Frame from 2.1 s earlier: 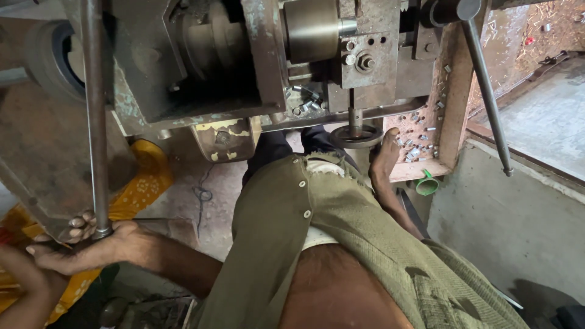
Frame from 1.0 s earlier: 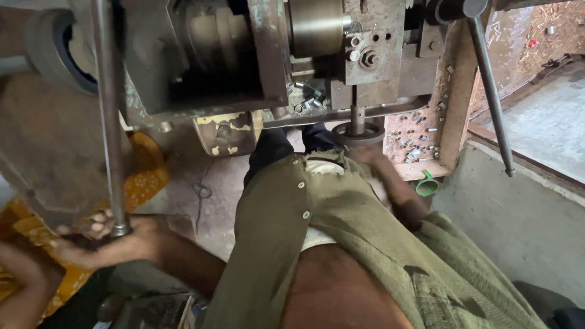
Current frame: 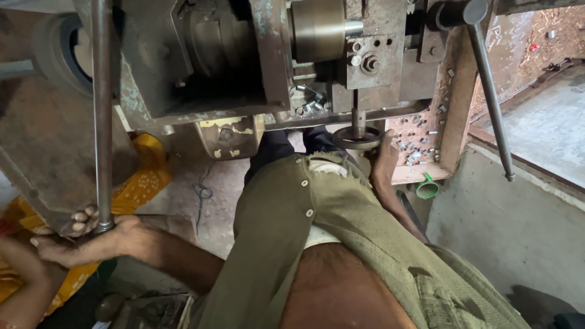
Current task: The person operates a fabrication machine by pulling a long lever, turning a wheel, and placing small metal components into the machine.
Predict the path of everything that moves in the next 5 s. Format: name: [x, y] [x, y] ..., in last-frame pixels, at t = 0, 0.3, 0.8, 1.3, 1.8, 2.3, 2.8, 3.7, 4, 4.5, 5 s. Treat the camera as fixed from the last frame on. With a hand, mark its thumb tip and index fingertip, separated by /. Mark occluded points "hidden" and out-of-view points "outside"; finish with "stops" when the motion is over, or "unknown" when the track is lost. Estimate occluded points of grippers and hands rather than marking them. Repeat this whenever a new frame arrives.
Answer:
long steel lever with red joint: [103, 111] [102, 114] [105, 113] [111, 116] [104, 111] [104, 114] [104, 112] [48, 171] [55, 157] [50, 160] [56, 161]
metal handwheel: [358, 138] [359, 136] [360, 135] [359, 133] [360, 136] [357, 139] [359, 137] [340, 129] [346, 133] [351, 136] [356, 138]
left hand: [38, 249]/[50, 229] [39, 247]/[50, 228] [39, 242]/[52, 223] [72, 249]/[68, 227] [37, 248]/[50, 225] [37, 249]/[49, 228] [42, 249]/[47, 228] [58, 295]/[39, 276] [54, 279]/[36, 260] [50, 273]/[32, 254] [47, 273]/[29, 253]
right hand: [393, 134]/[368, 144] [401, 130]/[378, 149] [348, 145]/[345, 157] [341, 144]/[337, 139] [358, 154]/[352, 152] [387, 138]/[364, 145] [400, 129]/[380, 150] [328, 156]/[327, 152] [348, 139]/[346, 128] [333, 146]/[335, 140] [393, 134]/[369, 153]

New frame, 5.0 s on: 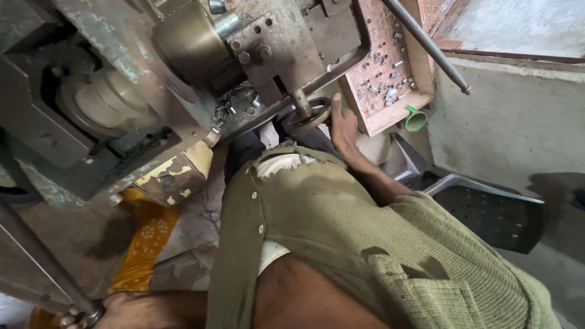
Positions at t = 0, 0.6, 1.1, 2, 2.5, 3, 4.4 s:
long steel lever with red joint: [35, 250] [37, 206] [42, 202] [41, 201] [43, 201] [38, 204] [41, 208]
left hand: outside outside outside/[43, 318] outside/[28, 327] [73, 316]/outside outside/[33, 319] [106, 286]/outside
right hand: [338, 97]/[328, 123] [346, 95]/[337, 119] [328, 121]/[326, 126] [305, 118]/[303, 112] [326, 99]/[309, 112] [332, 91]/[320, 116] [305, 114]/[303, 111]

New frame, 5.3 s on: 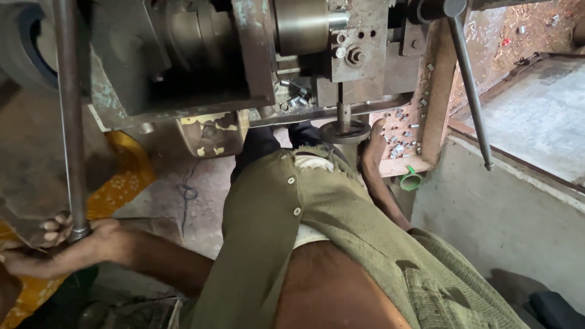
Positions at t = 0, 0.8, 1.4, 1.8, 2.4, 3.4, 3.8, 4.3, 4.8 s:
long steel lever with red joint: [71, 117] [84, 118] [75, 117] [73, 114] [73, 115] [94, 102] [78, 98] stops
left hand: [46, 261]/[25, 235] [29, 256]/[15, 231] [105, 221]/[6, 245] [5, 254]/[4, 223] [6, 249]/[14, 224] [17, 250]/[38, 229] outside/[4, 227] outside/[8, 228] outside/[7, 230]
right hand: [384, 120]/[367, 141] [333, 152]/[329, 151] [353, 148]/[348, 142] [362, 133]/[347, 143] [384, 122]/[363, 142] [341, 144]/[331, 135] [345, 138]/[344, 132] [383, 125]/[356, 137] [382, 123]/[360, 144]

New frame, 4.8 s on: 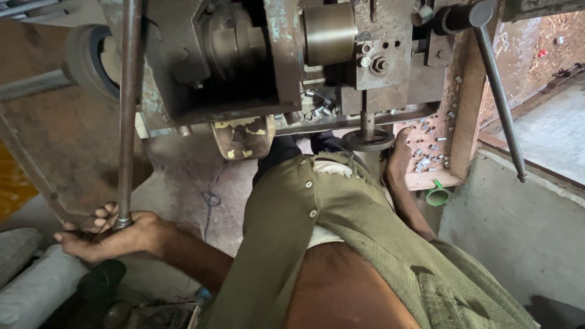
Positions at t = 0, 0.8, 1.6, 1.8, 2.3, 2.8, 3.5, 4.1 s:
long steel lever with red joint: [128, 110] [140, 112] [126, 107] [126, 108] [128, 106] [130, 108] [130, 102] [135, 99]
left hand: [61, 238]/[69, 223] [81, 245]/[90, 227] [58, 241]/[80, 229] [59, 241]/[77, 228] [63, 239]/[72, 224] [64, 239]/[74, 220] [75, 243]/[58, 223] [56, 228]/[80, 209]
right hand: [408, 131]/[385, 152] [355, 149]/[351, 146] [370, 146]/[362, 160] [405, 131]/[376, 142] [398, 136]/[379, 153] [377, 157]/[370, 160] [380, 146]/[372, 143] [406, 128]/[379, 142]

